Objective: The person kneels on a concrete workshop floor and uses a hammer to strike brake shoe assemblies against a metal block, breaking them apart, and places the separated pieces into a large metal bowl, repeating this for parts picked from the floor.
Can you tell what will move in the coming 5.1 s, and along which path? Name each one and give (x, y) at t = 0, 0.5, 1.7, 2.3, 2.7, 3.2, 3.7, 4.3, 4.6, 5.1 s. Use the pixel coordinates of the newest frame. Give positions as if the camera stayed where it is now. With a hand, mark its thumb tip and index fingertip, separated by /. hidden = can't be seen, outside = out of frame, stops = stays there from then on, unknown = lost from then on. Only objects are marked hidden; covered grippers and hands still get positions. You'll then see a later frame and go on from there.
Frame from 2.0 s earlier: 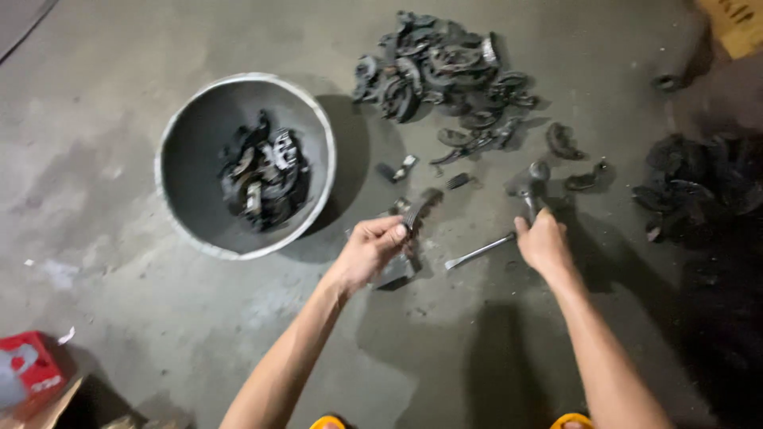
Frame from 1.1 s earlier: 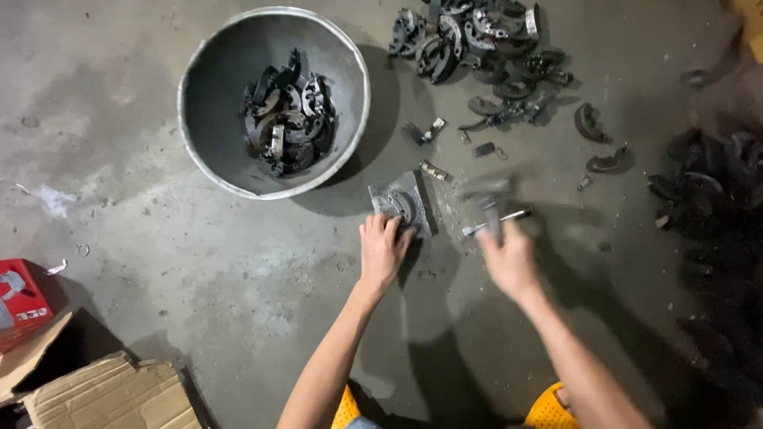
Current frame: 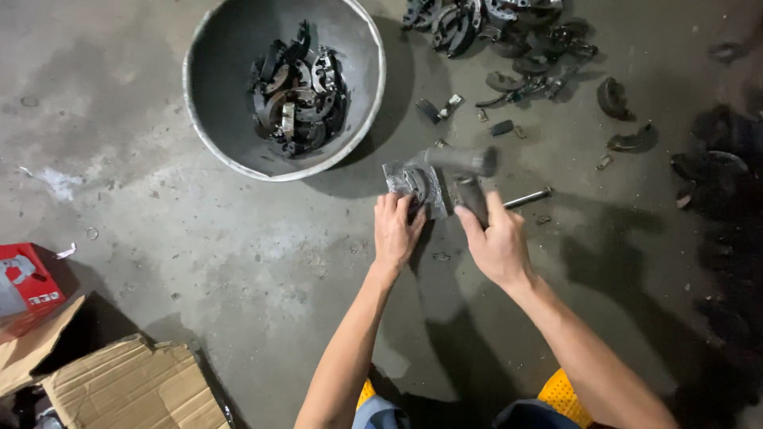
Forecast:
T-shaped metal hammer: (469, 188) (481, 172) (462, 194) (461, 187) (435, 186) (465, 181) (503, 167) (588, 178) (604, 182) (604, 182)
steel chisel: (519, 201) (519, 201) (519, 201) (519, 201) (519, 201) (519, 201) (519, 201) (519, 201) (519, 201) (514, 228)
curved brake shoe with brownish lining: (414, 187) (415, 188) (417, 189) (410, 188) (418, 198) (415, 195) (419, 191) (449, 207) (467, 204) (533, 171)
left hand: (424, 212)/(413, 200) (423, 212)/(415, 204) (425, 210)/(416, 206) (411, 200)/(399, 192) (413, 205)/(403, 200) (414, 207)/(401, 205) (413, 204)/(398, 202) (441, 210)/(449, 193) (460, 214)/(457, 209) (484, 242)/(482, 239)
right hand: (455, 208)/(470, 213) (455, 181)/(473, 176) (454, 217)/(472, 224) (455, 215)/(469, 217) (440, 213)/(454, 212) (458, 209)/(476, 215) (480, 195)/(498, 196) (556, 199)/(574, 181) (464, 226)/(467, 214) (530, 188)/(542, 177)

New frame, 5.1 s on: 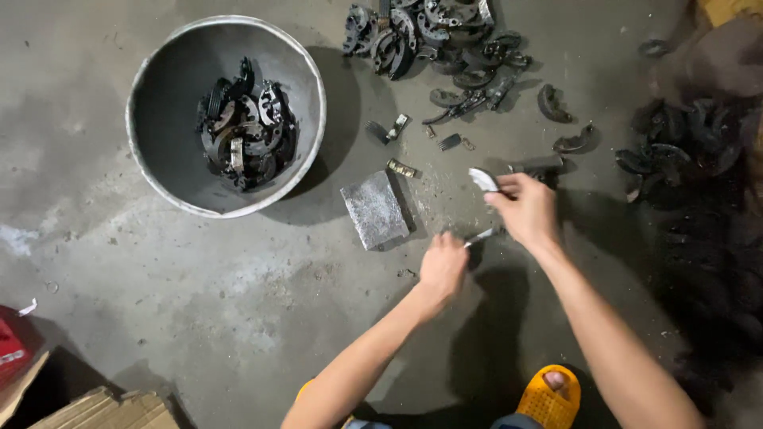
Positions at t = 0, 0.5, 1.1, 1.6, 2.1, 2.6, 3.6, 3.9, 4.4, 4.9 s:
T-shaped metal hammer: (545, 179) (545, 179) (542, 183) (532, 185) (524, 166) (525, 117) (497, 162) (513, 130) (493, 130) (491, 137)
steel chisel: (479, 237) (351, 217) (412, 165) (425, 169) (427, 169) (424, 171) (417, 160) (416, 163) (400, 161) (408, 164)
curved brake shoe with brownish lining: (484, 181) (406, 207) stops
left hand: (454, 253)/(452, 250) (369, 245)/(362, 217) (408, 180)/(411, 175) (414, 180)/(423, 178) (421, 180)/(425, 177) (417, 182)/(422, 179) (414, 174)/(416, 171) (412, 175)/(416, 172) (403, 174)/(403, 173) (411, 175)/(408, 175)
right hand: (488, 197)/(499, 184) (441, 209)/(440, 193) (522, 217)/(531, 213) (501, 223)/(503, 205) (500, 216)/(504, 182) (495, 167)/(504, 130) (477, 208)/(481, 180) (487, 188)/(490, 151) (473, 193)/(467, 158) (473, 196)/(470, 163)

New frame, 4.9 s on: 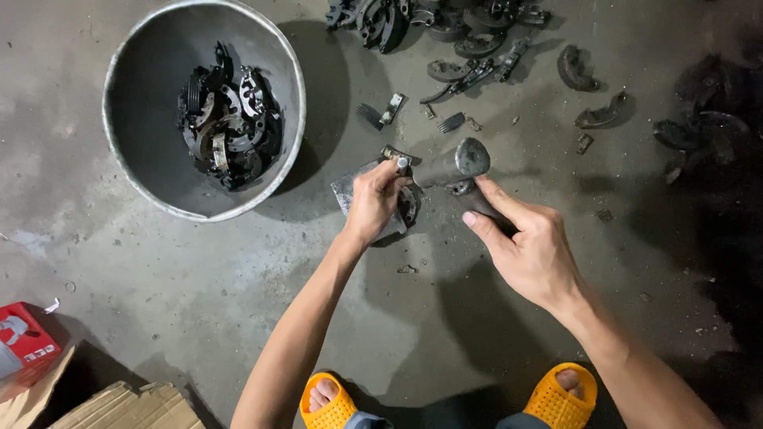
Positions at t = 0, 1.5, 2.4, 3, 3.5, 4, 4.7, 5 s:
T-shaped metal hammer: (467, 191) (451, 168) (454, 217) (504, 226) (520, 193) (531, 199) (513, 222) (489, 228)
steel chisel: (402, 169) (400, 173) (398, 177) (422, 187) (424, 182) (385, 168) (421, 194) (415, 197)
left hand: (410, 177)/(406, 178) (405, 177)/(407, 179) (411, 192)/(417, 183) (421, 195)/(428, 195) (417, 201)/(425, 193) (405, 181)/(403, 179) (421, 205)/(421, 204) (418, 215)/(422, 204)
right hand: (475, 214)/(471, 174) (455, 198)/(450, 160) (448, 242)/(453, 214) (494, 245)/(502, 211) (507, 216)/(520, 176) (512, 221)/(533, 185) (500, 240)/(512, 206) (475, 241)/(484, 218)

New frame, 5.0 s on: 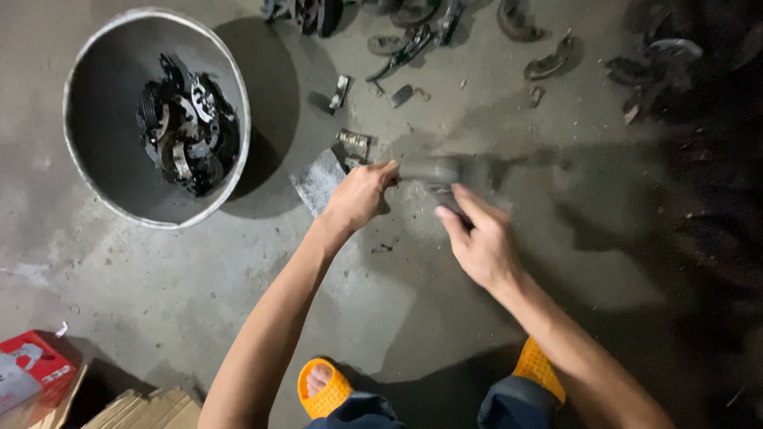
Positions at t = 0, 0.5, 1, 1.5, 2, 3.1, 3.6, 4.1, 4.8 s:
T-shaped metal hammer: (445, 194) (452, 186) (504, 147) (501, 157) (501, 157) (501, 152) (464, 200) (430, 210) (438, 204)
steel chisel: (389, 176) (386, 174) (415, 218) (415, 218) (430, 215) (374, 163) (378, 173) (393, 180) (351, 166)
curved brake shoe with brownish lining: hidden hidden (352, 175) (335, 223) (383, 195) (328, 198) stops
left hand: (390, 194)/(391, 182) (385, 184)/(386, 179) (373, 194)/(355, 184) (358, 215)/(363, 210) (422, 235)/(419, 221) (367, 184)/(372, 180) (370, 187)/(372, 186) (384, 191)/(385, 193) (363, 178)/(360, 181)
right hand: (438, 210)/(445, 185) (452, 206)/(459, 177) (505, 167)/(513, 149) (383, 213)/(368, 178) (427, 184)/(434, 169) (499, 174)/(511, 153) (457, 213)/(458, 218) (423, 218)/(421, 207) (434, 220)/(431, 195)

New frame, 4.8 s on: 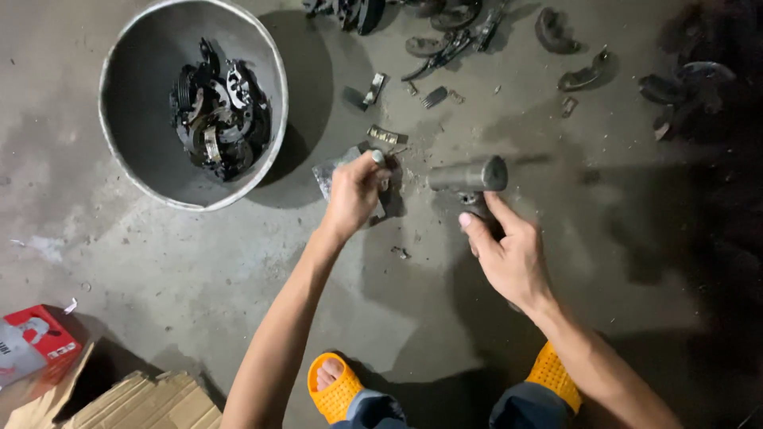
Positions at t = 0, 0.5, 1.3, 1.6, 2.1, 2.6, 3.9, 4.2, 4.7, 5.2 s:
T-shaped metal hammer: (475, 203) (470, 211) (467, 218) (471, 212) (471, 204) (471, 201) (438, 162) (439, 162) (456, 168) (433, 154)
steel chisel: (377, 163) (390, 177) (408, 183) (387, 176) (407, 153) (396, 140) (400, 161) (399, 165) (382, 147) (395, 149)
left hand: (391, 176)/(387, 178) (391, 182)/(391, 184) (398, 189)/(408, 190) (392, 182)/(395, 180) (390, 161)/(392, 157) (392, 151)/(397, 146) (398, 165)/(408, 159) (396, 173)/(405, 169) (381, 158)/(382, 160) (394, 158)/(401, 153)
right hand: (464, 220)/(461, 195) (463, 223)/(459, 205) (455, 226)/(454, 222) (458, 220)/(456, 214) (466, 220)/(464, 199) (467, 214)/(465, 193) (436, 176)/(431, 151) (440, 178)/(434, 161) (451, 186)/(450, 157) (430, 162)/(423, 148)

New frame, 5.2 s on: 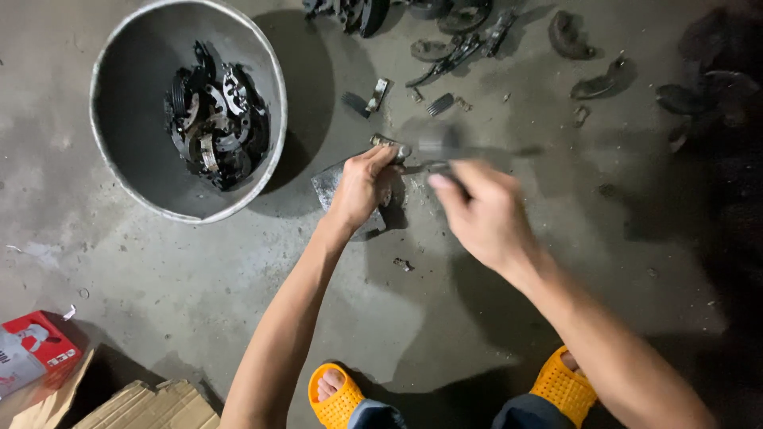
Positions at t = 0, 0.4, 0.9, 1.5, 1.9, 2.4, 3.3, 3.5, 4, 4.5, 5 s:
T-shaped metal hammer: (444, 169) (472, 184) (475, 203) (476, 198) (528, 178) (552, 158) (552, 159) (552, 159) (552, 159) (558, 161) (497, 170)
steel chisel: (398, 156) (391, 159) (406, 176) (403, 177) (443, 206) (454, 217) stops
curved brake shoe with brownish lining: (387, 193) (387, 193) (387, 193) (387, 193) (387, 193) (382, 225) (199, 162) stops
curved dark grey brake shoe: hidden hidden hidden hidden (352, 4) (352, 4) (352, 4) (352, 4) (359, 1) (339, 210) (344, 210)
left hand: (398, 166)/(405, 162) (391, 175)/(397, 167) (403, 185)/(409, 183) (399, 188)/(403, 184) (399, 186)/(407, 168) (392, 221)/(389, 206) (298, 144)/(256, 103) (347, 72)/(342, 63) (354, 37)/(351, 34) (354, 234)/(349, 231) (367, 228)/(355, 225)
right hand: (440, 178)/(432, 162) (466, 203)/(458, 186) (469, 220)/(468, 190) (468, 211)/(461, 206) (524, 195)/(540, 158) (545, 179)/(562, 162) (548, 174)/(566, 165) (536, 167)/(559, 157) (544, 171)/(565, 165) (542, 168)/(570, 159) (467, 212)/(492, 197)

